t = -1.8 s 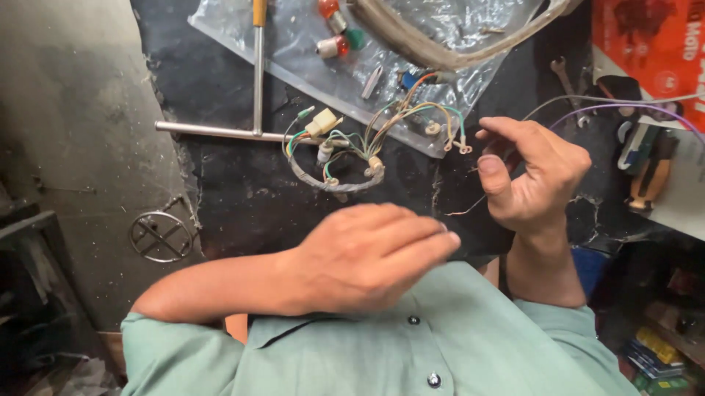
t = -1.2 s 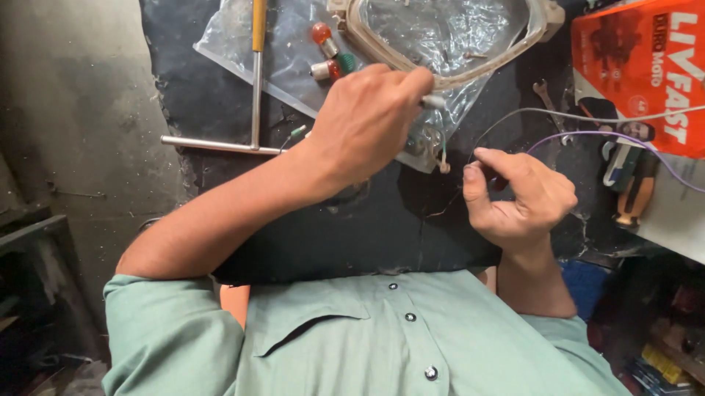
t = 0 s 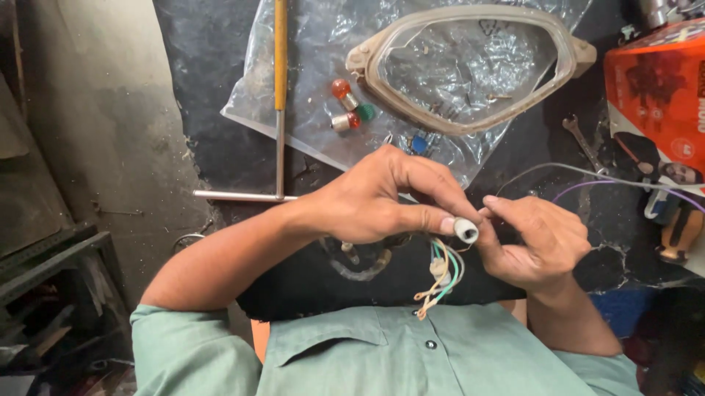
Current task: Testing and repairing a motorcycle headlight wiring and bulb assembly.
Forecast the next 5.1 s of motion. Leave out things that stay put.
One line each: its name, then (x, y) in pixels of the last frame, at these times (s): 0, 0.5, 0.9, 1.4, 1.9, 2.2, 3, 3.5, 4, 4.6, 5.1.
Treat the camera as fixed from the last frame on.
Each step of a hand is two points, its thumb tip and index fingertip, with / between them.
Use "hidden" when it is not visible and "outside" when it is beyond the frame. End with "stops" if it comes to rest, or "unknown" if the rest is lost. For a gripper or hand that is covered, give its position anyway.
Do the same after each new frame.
wiring harness with bulb sockets: (413, 244) (416, 249) (405, 241) (417, 272) (419, 237) (419, 233) (426, 240) (420, 256) (392, 188) stops
small clear wedge bulb: hidden hidden hidden hidden hidden hidden hidden (504, 236) (479, 245) (476, 251) (493, 261)
left hand: (453, 234)/(472, 223) (454, 236)/(477, 224) (442, 204)/(464, 187) (429, 265)/(428, 256) (447, 250)/(449, 218) (442, 241)/(445, 225) (444, 242)/(444, 229) (437, 235)/(437, 221) (466, 265)/(476, 235) (456, 256)/(463, 250) (466, 267)/(475, 262)
right hand: (471, 210)/(494, 197) (475, 207)/(496, 193) (445, 227)/(465, 206) (452, 223)/(467, 211) (452, 229)/(467, 220) (452, 231)/(462, 229) (460, 227)/(467, 227) (498, 228)/(500, 221) (479, 249)/(484, 232) (475, 246)/(482, 233) (533, 247)/(486, 246)

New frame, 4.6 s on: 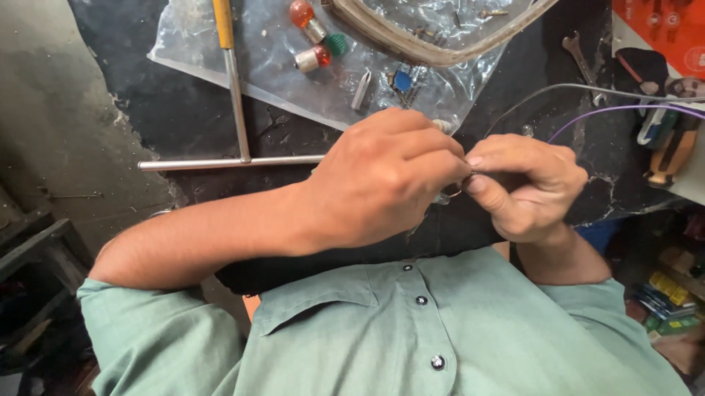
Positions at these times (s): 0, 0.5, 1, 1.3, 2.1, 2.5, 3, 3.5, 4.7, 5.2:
gray test wire: (556, 86) (556, 86) (556, 86) (556, 86) (556, 86) (444, 111) (438, 133) (442, 140) (435, 126) (446, 132)
purple test wire: (606, 109) (606, 109) (606, 109) (606, 109) (606, 109) (606, 109) (606, 109) (606, 109) (498, 154) (482, 156)
small clear wedge bulb: (470, 176) (490, 181) (488, 180) (489, 181) (418, 187) (396, 161) hidden hidden (392, 164) (396, 168)
left hand: (449, 181)/(456, 173) (460, 191)/(471, 182) (458, 199)/(482, 177) (461, 187)/(475, 177) (415, 193)/(419, 181) (382, 184)/(392, 166) (387, 181)/(390, 162) (377, 187)/(398, 167) (385, 170)/(385, 154) (391, 175)/(389, 159)
right hand: (469, 173)/(477, 158) (535, 165)/(482, 171) (505, 164)/(488, 208) (474, 178)/(480, 161) (505, 113)/(515, 112) (432, 141)/(445, 136) (446, 160)/(453, 154) (455, 176)/(457, 170) (492, 165)/(500, 169) (446, 186)/(473, 182)

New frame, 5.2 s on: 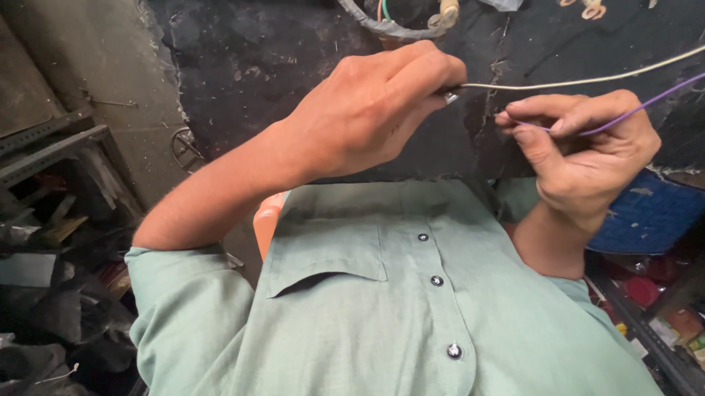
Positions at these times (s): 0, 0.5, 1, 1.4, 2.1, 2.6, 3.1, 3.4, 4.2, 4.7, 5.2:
gray test wire: (584, 80) (590, 78) (580, 73) (581, 82) (636, 87) (614, 82) (538, 65) (552, 65) (557, 68) (551, 69) (546, 64)
purple test wire: (628, 113) (623, 117) (613, 115) (604, 106) (641, 94) (628, 94) (589, 85) (585, 78) (578, 76) (574, 74) (570, 70)
small clear wedge bulb: (451, 98) (451, 98) (450, 95) (451, 101) (468, 90) (481, 80) (470, 62) (477, 59) (478, 69) stops
left hand: (441, 106)/(442, 84) (439, 104)/(446, 87) (438, 102)/(445, 83) (444, 101)/(450, 86) (437, 112)/(450, 98) (454, 87)/(456, 76) (441, 84)/(458, 77) (452, 85)/(469, 77) (447, 84)/(468, 76) (446, 85)/(464, 78) (446, 79)/(461, 77)
right hand: (521, 121)/(564, 118) (519, 121)/(563, 121) (513, 121)/(555, 119) (499, 118)/(541, 112) (505, 108)/(555, 92) (523, 112)/(564, 99) (516, 104)/(565, 93) (508, 99)/(559, 90) (492, 108)/(523, 105) (492, 106)/(517, 102) (499, 109)/(522, 95)

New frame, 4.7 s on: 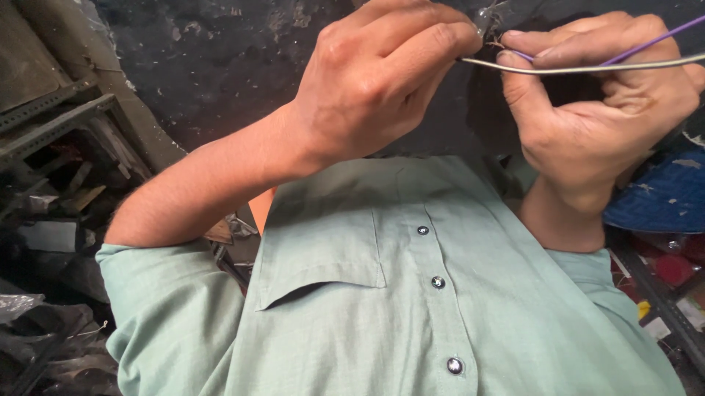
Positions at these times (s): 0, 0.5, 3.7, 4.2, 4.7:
gray test wire: (584, 69) (579, 60) (563, 40) (566, 44) (571, 53)
purple test wire: (633, 52) (626, 41) (632, 22) (609, 32) (624, 39)
left hand: (444, 45)/(467, 36) (444, 36)/(462, 36) (438, 28)/(480, 9) (430, 31)/(479, 10) (441, 42)/(471, 34)
right hand: (511, 68)/(544, 63) (521, 71)/(553, 52) (534, 47)/(544, 39) (560, 21)/(579, 5) (572, 42)/(585, 37)

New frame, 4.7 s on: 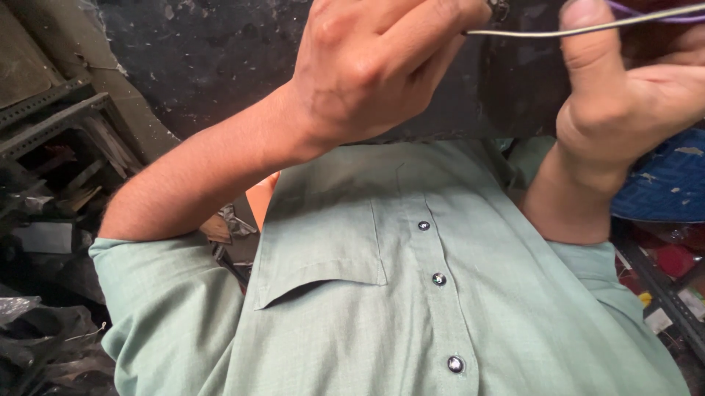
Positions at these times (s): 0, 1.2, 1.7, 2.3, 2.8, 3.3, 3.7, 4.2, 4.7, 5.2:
wiring harness with bulb sockets: hidden outside outside outside outside (493, 22) (486, 34) (481, 32) outside outside
gray test wire: (589, 29) outside outside hidden hidden hidden hidden hidden hidden hidden
small clear wedge bulb: (499, 10) outside outside hidden hidden hidden hidden hidden hidden hidden
small clear wedge bulb: hidden hidden hidden hidden hidden hidden hidden (595, 67) outside (704, 54)
left hand: (444, 24)/(476, 15) (463, 53)/(481, 29) (450, 134)/(504, 88) (484, 37)/outside (532, 28)/outside (535, 80)/(581, 22) (535, 93)/(568, 60) (536, 62)/(581, 32) outside outside
right hand: (581, 25)/(594, 20) (511, 16)/outside outside outside outside (549, 64)/(619, 26) (559, 76)/(608, 41) (581, 52)/(623, 26) (693, 35)/outside (687, 59)/outside

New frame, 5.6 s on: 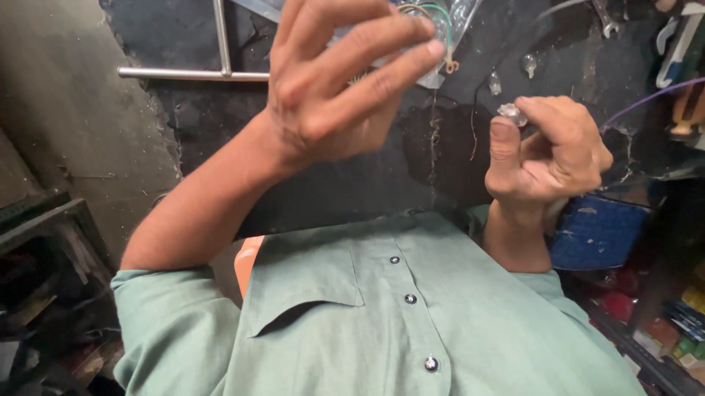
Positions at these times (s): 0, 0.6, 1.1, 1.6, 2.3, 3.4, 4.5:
gray test wire: (556, 11) (454, 87) (438, 53) (447, 60) (449, 92) (522, 128) (510, 124)
purple test wire: (644, 100) (644, 100) (644, 100) (644, 100) (581, 111) (563, 126) (547, 120)
small clear wedge bulb: (511, 113) (529, 155) (511, 159) (442, 131) (454, 133) (448, 128) (447, 132)
left hand: (395, 64)/(437, 48) (475, 127)/(429, 135) (424, 101)/(424, 99) (413, 99)/(419, 83) (445, 139)/(454, 121) (434, 143)/(435, 129) (431, 142)/(434, 133)
right hand: (504, 116)/(527, 102) (515, 162)/(534, 141) (498, 161)/(519, 145) (452, 133)/(454, 119) (518, 161)/(534, 162) (463, 150)/(483, 158) (459, 144)/(480, 150)

